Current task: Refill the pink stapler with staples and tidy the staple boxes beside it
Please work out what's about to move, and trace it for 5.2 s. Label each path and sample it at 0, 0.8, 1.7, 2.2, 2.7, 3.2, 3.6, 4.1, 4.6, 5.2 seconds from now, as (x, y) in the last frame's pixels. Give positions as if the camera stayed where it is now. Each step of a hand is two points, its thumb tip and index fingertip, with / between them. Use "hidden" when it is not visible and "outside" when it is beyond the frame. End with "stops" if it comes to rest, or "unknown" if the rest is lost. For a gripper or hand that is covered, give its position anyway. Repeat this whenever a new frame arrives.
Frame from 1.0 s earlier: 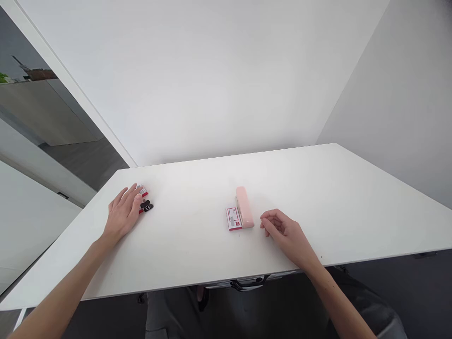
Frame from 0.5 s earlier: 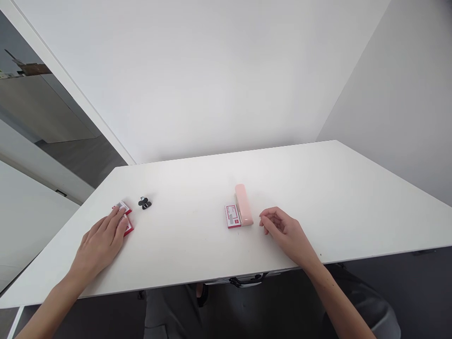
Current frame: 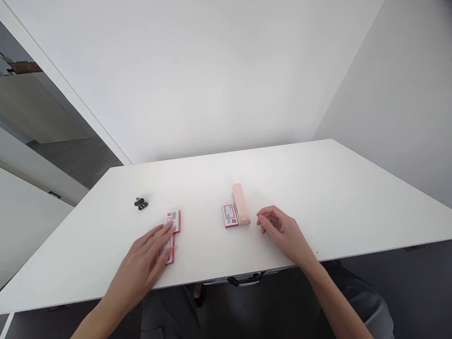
red and white staple box: (168, 250) (202, 238) (231, 223) stops
red and white staple box: (174, 221) (206, 212) (205, 212) (224, 207) (229, 209) stops
black binder clips: (141, 203) (141, 203) (141, 203) (141, 203) (141, 203) (141, 203) (139, 202) (190, 196) (228, 194) (227, 196)
left hand: (168, 252)/(175, 228) (203, 249)/(196, 216) (213, 225)/(207, 195) (225, 219)/(221, 193) (232, 223)/(227, 197) (182, 201)/(177, 186) (145, 205)/(139, 202) (189, 199)/(191, 195) (214, 203)/(230, 195) (181, 191)/(188, 186)
right hand: (259, 215)/(258, 220) (259, 213)/(258, 218) (260, 213)/(258, 218) (260, 212)/(258, 218) (260, 213)/(258, 218) (260, 214)/(259, 218) (260, 214)/(258, 219) (259, 214)/(258, 219) (260, 214)/(258, 218) (251, 230)/(247, 232)

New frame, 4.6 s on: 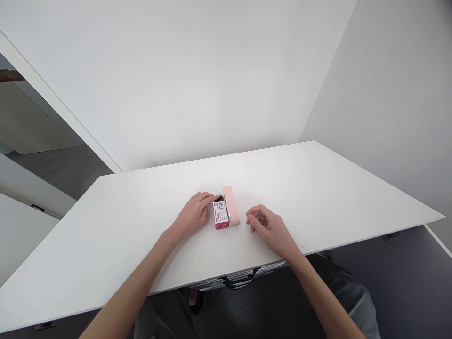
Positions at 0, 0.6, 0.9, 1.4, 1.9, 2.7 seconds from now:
pink stapler: (231, 205) (231, 205) (231, 205) (231, 205) (239, 202) (287, 183)
red and white staple box: (222, 228) (222, 228) (222, 228) (222, 228) (232, 225) (284, 204)
red and white staple box: (222, 225) (222, 225) (222, 225) (222, 225) (233, 222) (284, 202)
red and white staple box: (220, 212) (220, 212) (220, 212) (220, 212) (230, 211) (281, 192)
black binder clips: (219, 198) (218, 199) (218, 199) (218, 199) (221, 198) (268, 183)
left hand: (205, 207)/(221, 199) (173, 197)/(180, 192) (158, 198)/(163, 193) (159, 199)/(164, 194) (161, 199)/(166, 195) (163, 198)/(167, 193)
right hand: (248, 215)/(247, 219) (240, 230)/(237, 232) (175, 262)/(179, 236) (183, 210)/(193, 196) (194, 211)/(202, 193) (243, 189)/(249, 177)

